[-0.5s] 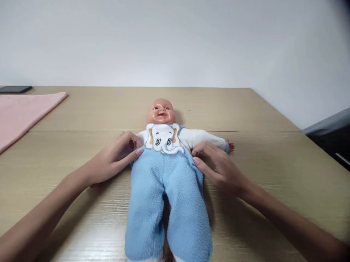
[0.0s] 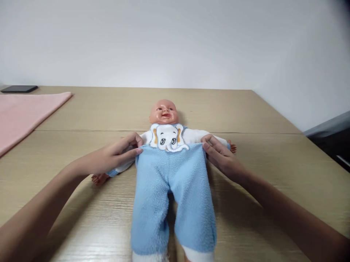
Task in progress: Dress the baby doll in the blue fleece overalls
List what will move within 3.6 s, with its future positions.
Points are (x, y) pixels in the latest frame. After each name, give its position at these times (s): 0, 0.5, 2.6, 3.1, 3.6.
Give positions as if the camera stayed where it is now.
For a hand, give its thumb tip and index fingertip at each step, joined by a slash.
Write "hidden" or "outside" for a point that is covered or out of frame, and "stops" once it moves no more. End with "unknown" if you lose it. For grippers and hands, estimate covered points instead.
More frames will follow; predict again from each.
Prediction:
baby doll: (167, 142) (166, 143) (166, 146) (168, 144) (176, 143)
blue fleece overalls: (171, 178) (171, 179) (171, 183) (172, 181) (180, 182)
left hand: (144, 150)/(143, 151) (144, 152)/(139, 154) (203, 154)/(212, 135) (213, 144)/(212, 134) (226, 129)/(220, 115)
right hand: (202, 144)/(203, 151) (195, 153)/(194, 150) (211, 159)/(215, 146) (213, 152)/(206, 153) (212, 164)/(201, 149)

